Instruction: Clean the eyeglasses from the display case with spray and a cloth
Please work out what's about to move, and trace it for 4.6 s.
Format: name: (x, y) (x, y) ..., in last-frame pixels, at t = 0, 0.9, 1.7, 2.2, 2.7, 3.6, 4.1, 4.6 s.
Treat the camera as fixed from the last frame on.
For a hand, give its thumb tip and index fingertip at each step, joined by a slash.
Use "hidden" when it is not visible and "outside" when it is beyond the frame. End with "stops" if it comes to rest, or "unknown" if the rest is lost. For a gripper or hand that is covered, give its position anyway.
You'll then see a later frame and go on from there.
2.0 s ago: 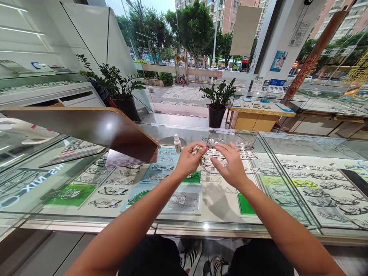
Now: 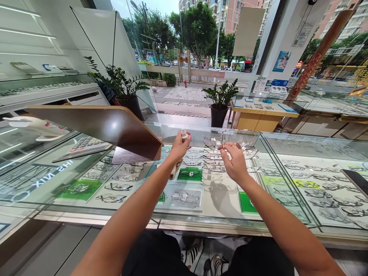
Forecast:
thin metal-rimmed eyeglasses: (220, 144) (209, 159) (217, 152) (218, 151) (217, 144) stops
small spray bottle: (185, 137) (199, 154) (203, 156) (206, 160) (183, 138) (180, 139) stops
beige cleaning cloth: (175, 170) (175, 170) (175, 170) (175, 170) (175, 170) (175, 170) (176, 170) (185, 168)
left hand: (192, 137)/(189, 135) (206, 146)/(204, 158) (211, 154)/(204, 162) (217, 159)/(207, 166) (190, 139)/(188, 139) (186, 144)/(187, 143) (184, 158)/(181, 158) unknown
right hand: (223, 150)/(218, 152) (212, 158)/(209, 165) (219, 153)/(215, 158) (221, 151)/(215, 154) (225, 147)/(219, 150) stops

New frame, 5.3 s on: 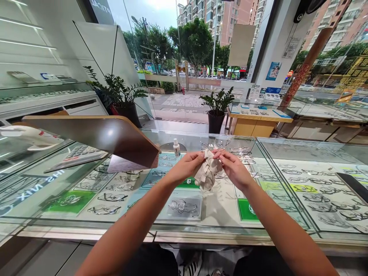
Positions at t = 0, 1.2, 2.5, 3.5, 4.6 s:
left hand: (209, 154)/(211, 160) (217, 171)/(221, 164) (217, 168)/(219, 164) (221, 168)/(213, 166) (220, 168)/(218, 164)

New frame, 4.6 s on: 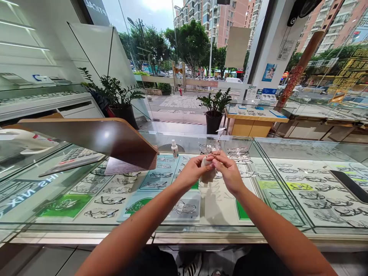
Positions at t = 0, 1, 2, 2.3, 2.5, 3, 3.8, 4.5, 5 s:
thin metal-rimmed eyeglasses: (213, 154) (212, 157) (215, 152) (212, 159) (210, 164) stops
beige cleaning cloth: (207, 166) (207, 167) (210, 163) (202, 159) (203, 160) (205, 162) (205, 162) (207, 160) (199, 158)
left hand: (217, 168)/(216, 164) (213, 160)/(215, 158) (205, 152)/(208, 161) (198, 145)/(204, 153) (198, 146)/(206, 155) (205, 154)/(207, 160) (206, 157)/(209, 155) (208, 162)/(209, 154) (195, 145)/(198, 153)
right hand: (214, 160)/(206, 159) (216, 157)/(207, 156) (221, 153)/(220, 155) (217, 159)/(216, 162) (212, 164)/(212, 166) (208, 167)/(209, 167) stops

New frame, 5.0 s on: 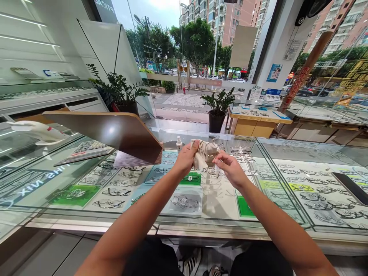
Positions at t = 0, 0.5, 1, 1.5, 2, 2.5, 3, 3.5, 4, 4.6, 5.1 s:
thin metal-rimmed eyeglasses: (213, 161) (217, 152) (213, 153) (214, 154) (216, 151) (227, 102) (222, 108) stops
beige cleaning cloth: (204, 153) (190, 151) (196, 153) (198, 155) (198, 155) (185, 103) (190, 112) stops
left hand: (201, 140)/(203, 149) (199, 143)/(188, 157) (212, 157)/(207, 138) (212, 162)/(214, 143) (213, 161)/(211, 147) (218, 107)/(200, 84) (217, 114)/(201, 98) (219, 114)/(202, 101) (218, 116)/(202, 99) (215, 113)/(203, 100) (216, 114)/(203, 103)
right hand: (214, 161)/(214, 163) (226, 152)/(225, 154) (219, 158)/(219, 161) (219, 160)/(220, 165) (229, 154)/(224, 158) (300, 85)/(249, 102) (236, 126)/(243, 104) (230, 120)/(240, 96) (232, 117)/(240, 100) (235, 116)/(244, 98) (237, 115)/(242, 100)

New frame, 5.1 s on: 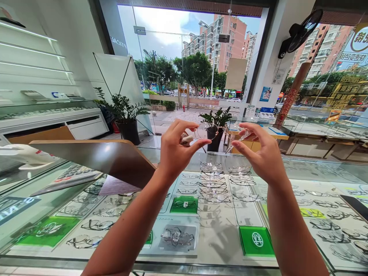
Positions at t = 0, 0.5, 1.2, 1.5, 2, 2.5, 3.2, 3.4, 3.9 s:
right hand: (233, 142)/(238, 127) (232, 143)/(236, 129) (231, 144)/(236, 129) (231, 143)/(235, 129) (230, 143)/(234, 130) (230, 144)/(232, 131) (230, 144)/(234, 130) stops

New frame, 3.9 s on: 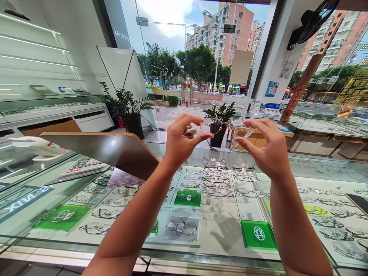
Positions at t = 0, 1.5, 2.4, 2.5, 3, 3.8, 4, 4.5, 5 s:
thin metal-rimmed eyeglasses: (224, 126) (223, 131) (223, 127) (223, 127) (223, 127) (224, 128) (222, 124) (216, 121) (218, 121)
left hand: (215, 136)/(204, 125) (218, 138)/(206, 126) (215, 134)/(206, 123) (215, 133)/(206, 123) (215, 135)/(206, 124) (216, 135)/(207, 122) (214, 131)/(205, 117) (211, 130)/(196, 112) (211, 131)/(197, 114)
right hand: (236, 138)/(240, 124) (236, 139)/(238, 126) (235, 137)/(240, 122) (235, 137)/(239, 123) (234, 138)/(239, 126) (237, 136)/(240, 122) (236, 133)/(240, 116) (229, 135)/(237, 113) (248, 123)/(240, 121)

